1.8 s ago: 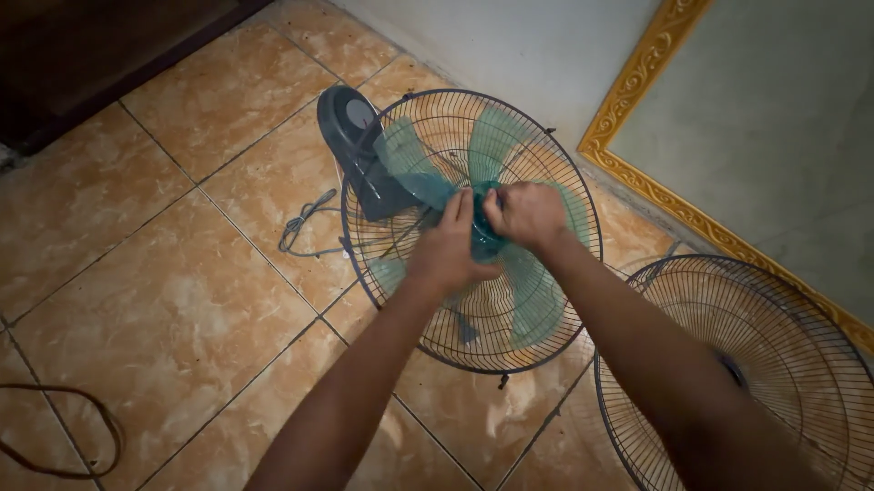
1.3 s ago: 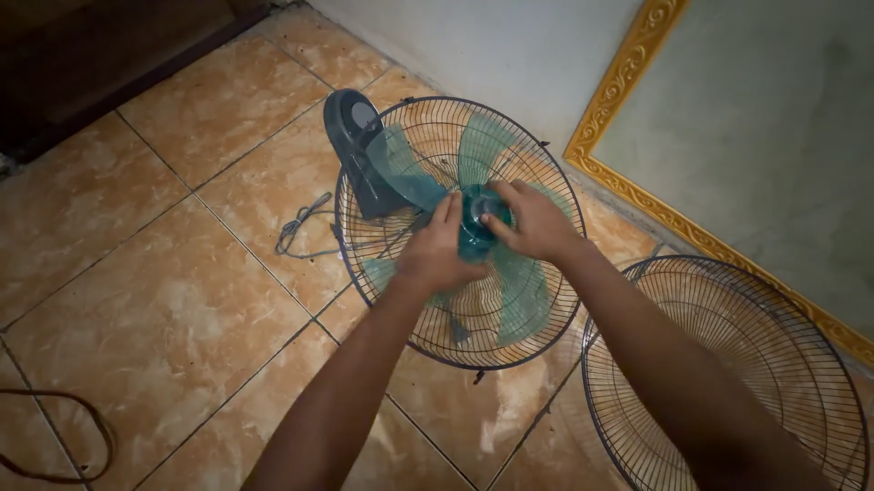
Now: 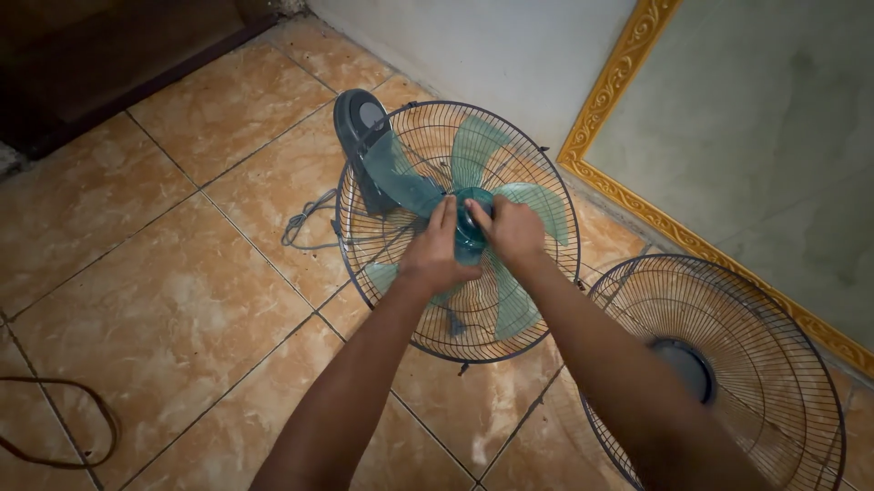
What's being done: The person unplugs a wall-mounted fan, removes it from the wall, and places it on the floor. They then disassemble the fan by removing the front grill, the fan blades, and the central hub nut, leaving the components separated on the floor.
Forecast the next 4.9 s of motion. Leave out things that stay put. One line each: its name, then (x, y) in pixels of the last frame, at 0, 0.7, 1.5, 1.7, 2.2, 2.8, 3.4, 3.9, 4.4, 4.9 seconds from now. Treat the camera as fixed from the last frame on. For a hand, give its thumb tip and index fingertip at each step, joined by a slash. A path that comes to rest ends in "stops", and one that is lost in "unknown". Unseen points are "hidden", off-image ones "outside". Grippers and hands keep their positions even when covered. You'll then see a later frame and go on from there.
right hand: (466, 204)/(495, 216) (468, 209)/(495, 217) (498, 210)/(507, 216) (489, 227)/(485, 194) (466, 210)/(493, 212) (482, 218)/(484, 203) (485, 209)/(493, 190) (463, 204)/(493, 216) (483, 216)/(488, 204) (483, 209)/(492, 186)

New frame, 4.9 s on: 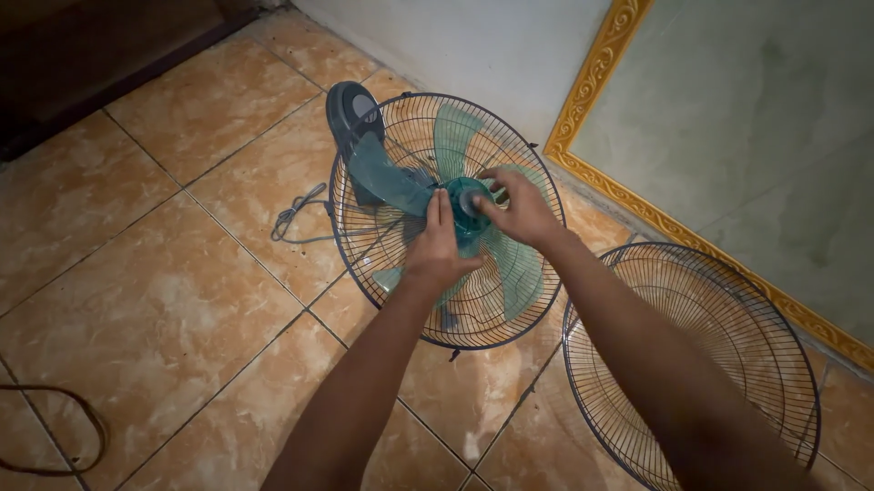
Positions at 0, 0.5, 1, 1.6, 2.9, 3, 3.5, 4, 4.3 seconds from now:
right hand: (475, 200)/(484, 177) (463, 198)/(494, 207) (481, 207)/(478, 190) (483, 208)/(481, 181) (470, 185)/(496, 207) (477, 186)/(499, 189) (467, 192)/(491, 207) (480, 207)/(474, 188) (468, 197)/(491, 205)

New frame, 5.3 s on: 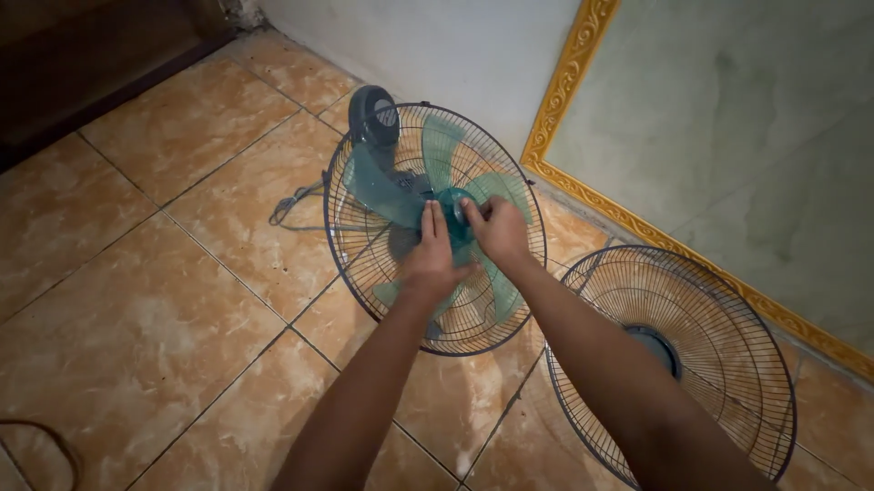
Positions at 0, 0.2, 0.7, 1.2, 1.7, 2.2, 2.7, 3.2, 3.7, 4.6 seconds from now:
green translucent fan blade: (452, 218) (456, 218) (465, 218) (471, 216) stops
dark round hub nut: (466, 210) (478, 210) (504, 209) (520, 220) (535, 224) (516, 301) (511, 373) (503, 374) (505, 379) (502, 370)
black fan body with rear grill: (419, 225) (420, 222) (428, 220) (432, 216) stops
left hand: (479, 270)/(429, 200) (480, 270)/(432, 199) (483, 271)/(445, 199) (488, 263)/(454, 198) (475, 251)/(463, 204) (469, 280)/(466, 230) (504, 375)/(495, 367) (498, 391)/(497, 389) (502, 400)/(501, 396) (461, 237)/(444, 228)
right hand: (463, 202)/(483, 218) (483, 196)/(489, 218) (524, 207)/(502, 214) (540, 210)/(514, 220) (543, 217)/(527, 222) (528, 298)/(516, 293) (524, 367)/(519, 360) (517, 368)/(524, 380) (510, 374)/(528, 381) (510, 239)/(524, 212)

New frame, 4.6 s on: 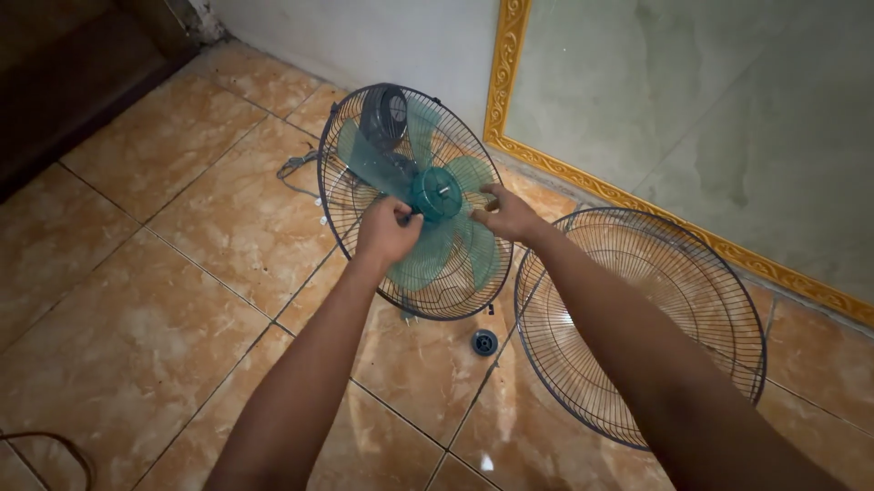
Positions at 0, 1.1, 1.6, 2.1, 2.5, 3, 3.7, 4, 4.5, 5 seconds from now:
green translucent fan blade: (437, 195) (427, 197) (425, 198) (436, 190) (452, 184) (470, 171) (455, 162) (447, 159) (448, 155) (489, 160)
left hand: (422, 217)/(406, 211) (411, 245)/(415, 228) (422, 240)/(411, 225) (428, 232)/(414, 216) (436, 224)/(420, 215) (450, 226)/(417, 211) (429, 178)/(429, 183) (416, 174)/(418, 167) (414, 169)/(417, 170) (457, 170)/(457, 174)
right hand: (470, 214)/(485, 189) (418, 232)/(456, 185) (415, 229)/(446, 173) (427, 223)/(457, 168) (439, 217)/(470, 160) (457, 207)/(490, 147) (441, 208)/(481, 127) (463, 195)/(502, 133) (468, 187)/(506, 132) (501, 195)/(547, 122)

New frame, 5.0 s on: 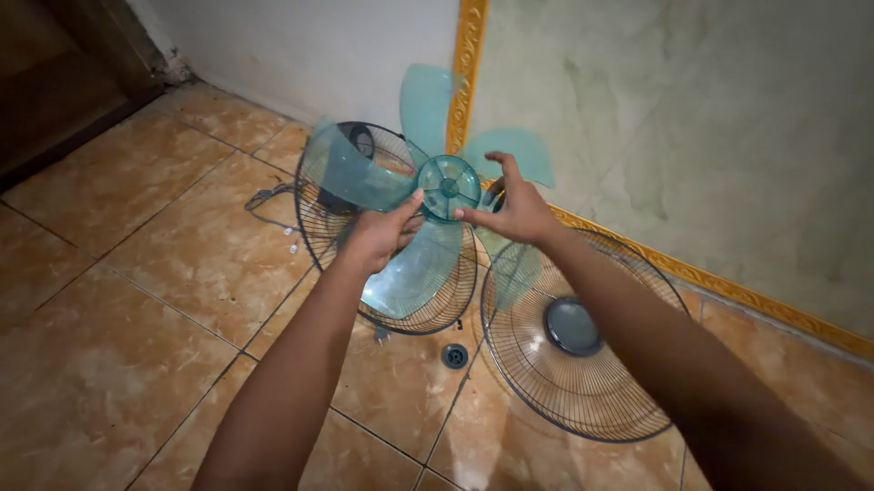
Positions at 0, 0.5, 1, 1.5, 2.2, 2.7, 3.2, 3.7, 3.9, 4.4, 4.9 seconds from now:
green translucent fan blade: (448, 188) (511, 223) (520, 226) (628, 252) (814, 448) (814, 473) (791, 467) (793, 461) stops
left hand: (421, 198)/(420, 203) (487, 229)/(484, 231) (489, 217)/(494, 218) (536, 216)/(528, 210) (688, 379)/(677, 367) (732, 409)/(707, 384) (718, 409)/(702, 394) (714, 395)/(705, 378) (688, 395)/(676, 356) (584, 346)/(572, 306) (493, 314)/(476, 274)
right hand: (460, 217)/(494, 156) (501, 266)/(531, 192) (503, 262)/(546, 207) (602, 287)/(661, 234) (784, 473)/(842, 437) (769, 487)/(834, 467) (754, 479)/(824, 468) (761, 448)/(816, 440) (753, 431)/(803, 418) (684, 389)/(707, 366) (530, 334)/(542, 315)

